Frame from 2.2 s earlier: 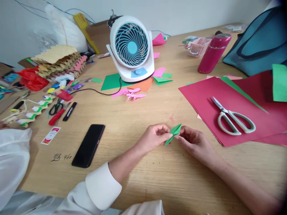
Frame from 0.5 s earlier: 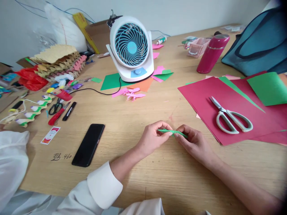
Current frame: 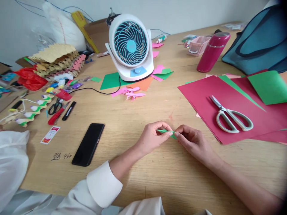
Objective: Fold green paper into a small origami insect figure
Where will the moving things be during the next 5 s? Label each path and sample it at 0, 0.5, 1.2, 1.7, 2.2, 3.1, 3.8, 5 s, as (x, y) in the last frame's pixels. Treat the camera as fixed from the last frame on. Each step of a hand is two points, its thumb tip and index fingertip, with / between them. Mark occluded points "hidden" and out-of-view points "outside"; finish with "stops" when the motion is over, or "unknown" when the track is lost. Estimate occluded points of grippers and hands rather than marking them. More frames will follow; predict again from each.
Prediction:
green triangular paper scraps: (165, 74) (165, 74) (165, 74) (165, 74) (165, 74) (160, 91) (163, 91) (163, 91)
left hand: (173, 134)/(171, 134) (170, 135)/(170, 136) (172, 135)/(171, 136) (165, 134)/(167, 135) (167, 135)/(168, 135) (167, 136)/(166, 135) (162, 131)/(163, 132) (164, 135)/(166, 139)
right hand: (173, 134)/(176, 139) (173, 135)/(176, 141) (174, 135)/(175, 139) (197, 196)/(186, 204) (153, 132)/(148, 135) (159, 95)/(158, 86) (170, 124)/(165, 120) (175, 144)/(170, 140)

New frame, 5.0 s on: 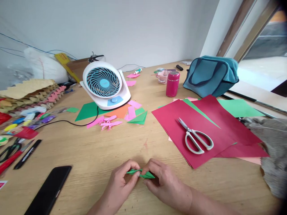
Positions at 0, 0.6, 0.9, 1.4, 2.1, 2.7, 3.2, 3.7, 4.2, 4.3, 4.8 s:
left hand: (137, 171)/(139, 175) (142, 175)/(140, 174) (142, 178)/(139, 177) (140, 175)/(140, 174) (139, 178)/(139, 174) (138, 179)/(138, 175) (138, 177)/(140, 178) (138, 174)/(140, 175) (138, 175)/(140, 179) (138, 175)/(140, 178) (135, 174)/(138, 177)
right hand: (150, 180)/(142, 177) (147, 180)/(145, 183) (146, 186)/(143, 189) (148, 181)/(143, 182) (149, 178)/(144, 180) (149, 177)/(145, 178) (146, 179)/(148, 184) unknown

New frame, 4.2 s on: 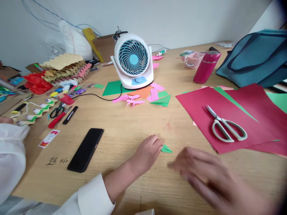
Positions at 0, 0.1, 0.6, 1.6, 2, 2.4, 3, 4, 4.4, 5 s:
left hand: (160, 146)/(162, 150) (160, 146)/(162, 149) (158, 145)/(161, 148) (165, 152)/(164, 156) (164, 152)/(165, 155) stops
right hand: (186, 177)/(176, 174) (178, 162)/(171, 159) (169, 150)/(168, 152) (175, 154)/(174, 157) (174, 153)/(173, 156) (172, 151)/(173, 154) (173, 151)/(174, 154) (181, 166)/(170, 153) (181, 165)/(172, 155) (175, 151)/(177, 154)

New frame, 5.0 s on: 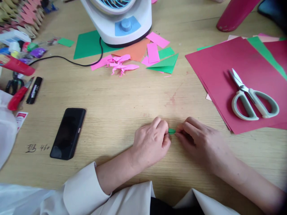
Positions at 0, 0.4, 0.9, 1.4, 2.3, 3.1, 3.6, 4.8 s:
small green origami figure: (172, 131) (172, 131) (171, 131) (172, 131) (170, 132) (165, 133) (166, 135) (169, 126)
left hand: (164, 134)/(165, 134) (166, 133)/(165, 135) (165, 133)/(166, 133) (164, 134)/(166, 133) (159, 135)/(169, 128) (165, 136)/(168, 133) (162, 132)/(164, 136) (170, 130)/(161, 133)
right hand: (179, 132)/(180, 135) (181, 131)/(184, 135) (176, 131)/(183, 132) (174, 131)/(182, 131) (181, 127)/(177, 130) (175, 134)/(174, 135) (176, 133)/(175, 136) (173, 139)/(173, 141)

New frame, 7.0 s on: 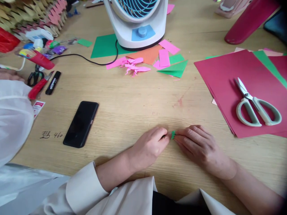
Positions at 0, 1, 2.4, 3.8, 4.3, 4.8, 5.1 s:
left hand: (170, 140)/(167, 145) (166, 138)/(166, 140) (162, 135)/(162, 139) (161, 136)/(162, 139) (159, 136)/(166, 134) (160, 144)/(166, 136) (158, 147)/(166, 135)
right hand: (181, 142)/(174, 141) (175, 139)/(173, 139) (174, 135)/(173, 134) (173, 135)/(174, 136) (175, 135)/(171, 134) (174, 135)/(170, 136) (178, 139)/(171, 138)

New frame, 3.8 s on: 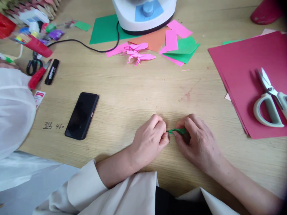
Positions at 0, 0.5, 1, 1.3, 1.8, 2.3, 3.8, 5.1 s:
left hand: (164, 132)/(165, 135) (162, 132)/(170, 130) (162, 141)/(170, 132) (160, 143)/(170, 131) (158, 144)/(169, 131) (159, 144)/(169, 134) (185, 161)/(173, 131) (180, 162)/(171, 131)
right hand: (177, 132)/(179, 133) (179, 132)/(175, 130) (178, 132)/(174, 133) (182, 136)/(175, 135) (190, 148)/(179, 140) (195, 141)/(183, 137) (189, 144)/(174, 138) (187, 148)/(173, 141)

